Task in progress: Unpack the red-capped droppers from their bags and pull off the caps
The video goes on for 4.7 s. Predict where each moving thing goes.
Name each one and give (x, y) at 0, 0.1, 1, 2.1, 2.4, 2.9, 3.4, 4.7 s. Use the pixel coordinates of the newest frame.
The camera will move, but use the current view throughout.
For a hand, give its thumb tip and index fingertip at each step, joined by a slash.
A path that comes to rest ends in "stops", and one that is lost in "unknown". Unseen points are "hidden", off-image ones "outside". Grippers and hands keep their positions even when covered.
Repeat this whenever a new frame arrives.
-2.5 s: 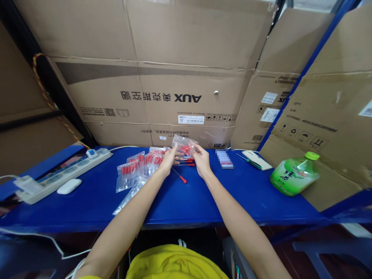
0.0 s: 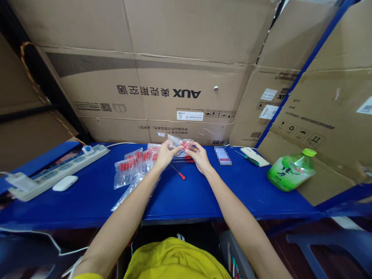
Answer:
clear zip bag: (180, 144) (180, 144) (180, 146) (179, 147) (178, 148) (169, 145) (166, 143) (179, 152)
bunch of red-capped droppers: (184, 146) (185, 145) (185, 147) (185, 149) (186, 151) (186, 150) (185, 157) (186, 160)
left hand: (184, 147)/(176, 148) (184, 147)/(176, 148) (183, 149)/(176, 148) (180, 145)/(173, 145) (181, 147)/(172, 147) (164, 140)/(159, 143) (163, 141)/(157, 139) (171, 139)/(171, 141)
right hand: (185, 151)/(187, 144) (187, 150)/(188, 144) (185, 151)/(186, 147) (185, 153)/(184, 149) (182, 155)/(183, 151) (188, 151)/(186, 150) (188, 162)/(183, 156) (191, 145)/(191, 147)

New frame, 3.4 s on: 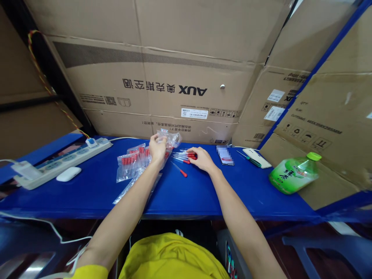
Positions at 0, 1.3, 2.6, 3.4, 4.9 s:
clear zip bag: (169, 139) (182, 149) (182, 152) (179, 154) (132, 191)
left hand: (166, 137)/(160, 135) (175, 136)/(174, 138) (186, 143)/(184, 145) (182, 139)/(181, 142) (127, 161)/(116, 161)
right hand: (190, 160)/(186, 153) (195, 143)/(194, 145) (185, 150)/(186, 151) (186, 147)/(188, 150) (142, 204)/(139, 191)

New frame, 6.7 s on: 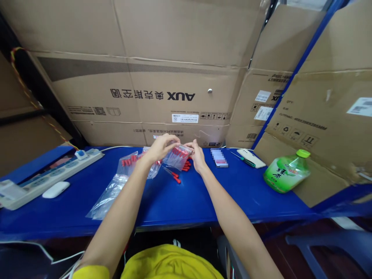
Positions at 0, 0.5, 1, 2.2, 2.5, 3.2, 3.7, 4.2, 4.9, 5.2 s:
clear zip bag: (177, 157) (175, 154) (173, 155) (176, 156) (179, 148) (172, 140) (173, 137) (172, 138) (175, 140) (176, 140)
bunch of red-capped droppers: (180, 153) (179, 153) (176, 157) (179, 156) (182, 150) (177, 147) (178, 145) (176, 147) (178, 148) (179, 150)
left hand: (180, 144)/(179, 145) (177, 139)/(175, 145) (179, 145)/(176, 154) (177, 147)/(177, 152) (175, 145)/(176, 148) (175, 144)/(173, 142) (176, 142)/(175, 140) (169, 137)/(172, 133) (177, 145)/(175, 133) (177, 146)/(178, 137)
right hand: (193, 139)/(184, 147) (183, 145)/(183, 148) (176, 151)/(178, 153) (181, 154)/(176, 150) (181, 151)/(182, 142) (181, 151)/(183, 146) (180, 151)/(184, 142) (177, 153)/(181, 147) stops

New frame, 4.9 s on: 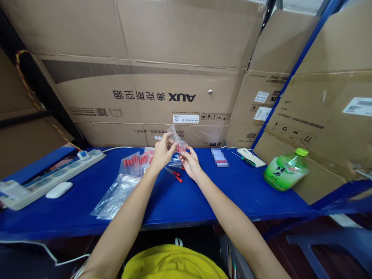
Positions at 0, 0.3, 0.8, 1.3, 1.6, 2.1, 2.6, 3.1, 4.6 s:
clear zip bag: (177, 139) (178, 140) (174, 141) (154, 143) (160, 143) (175, 143) (183, 134) (187, 133) (190, 133)
bunch of red-capped droppers: (180, 148) (180, 150) (183, 149) (182, 161) (182, 164) (182, 164) (182, 164) (182, 164) hidden
left hand: (179, 144)/(176, 133) (178, 146)/(179, 136) (173, 142)/(173, 135) (154, 142)/(150, 138) (159, 145)/(155, 140) (173, 146)/(171, 139) (181, 147)/(179, 150) (179, 145)/(178, 148) (181, 146)/(180, 148)
right hand: (181, 151)/(184, 147) (181, 151)/(184, 146) (182, 153)/(184, 148) (184, 165)/(179, 161) (186, 160)/(181, 158) (189, 145)/(187, 149) (191, 145)/(194, 145) (187, 146)/(189, 145) (184, 149)/(184, 149)

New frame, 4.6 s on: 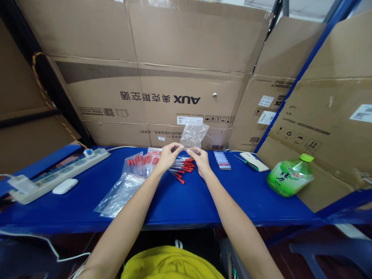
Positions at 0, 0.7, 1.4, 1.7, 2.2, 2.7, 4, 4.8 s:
clear zip bag: (194, 135) (191, 133) (183, 144) (182, 148) (182, 147) (184, 147) (190, 145) (188, 147)
right hand: (187, 150)/(187, 150) (189, 149)/(189, 150) (189, 149)/(188, 151) (190, 149)/(191, 151) (189, 149)/(189, 150) (189, 149)/(190, 150) (188, 149)/(188, 150) (195, 145)/(190, 147)

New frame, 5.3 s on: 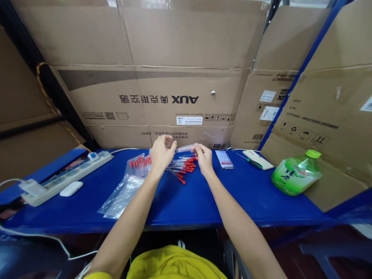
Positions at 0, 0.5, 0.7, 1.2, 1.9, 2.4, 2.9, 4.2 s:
clear zip bag: (185, 148) (164, 177) (153, 183) (117, 198) stops
clear zip bag of red-capped droppers: (135, 166) (135, 166) (135, 166) (135, 166) (135, 156) (173, 159) (179, 153) (183, 157)
left hand: (175, 142)/(174, 138) (172, 161)/(170, 163) (153, 165)/(149, 170) (121, 174)/(117, 174) (137, 139)/(136, 142) (179, 142)/(180, 143) (182, 144)/(181, 148) (182, 148)/(183, 150)
right hand: (196, 144)/(192, 152) (176, 159)/(180, 164) (173, 158)/(173, 164) (178, 155)/(174, 162) (181, 154)/(177, 159) (183, 150)/(180, 152) (181, 152)/(180, 150) (191, 155)/(183, 152)

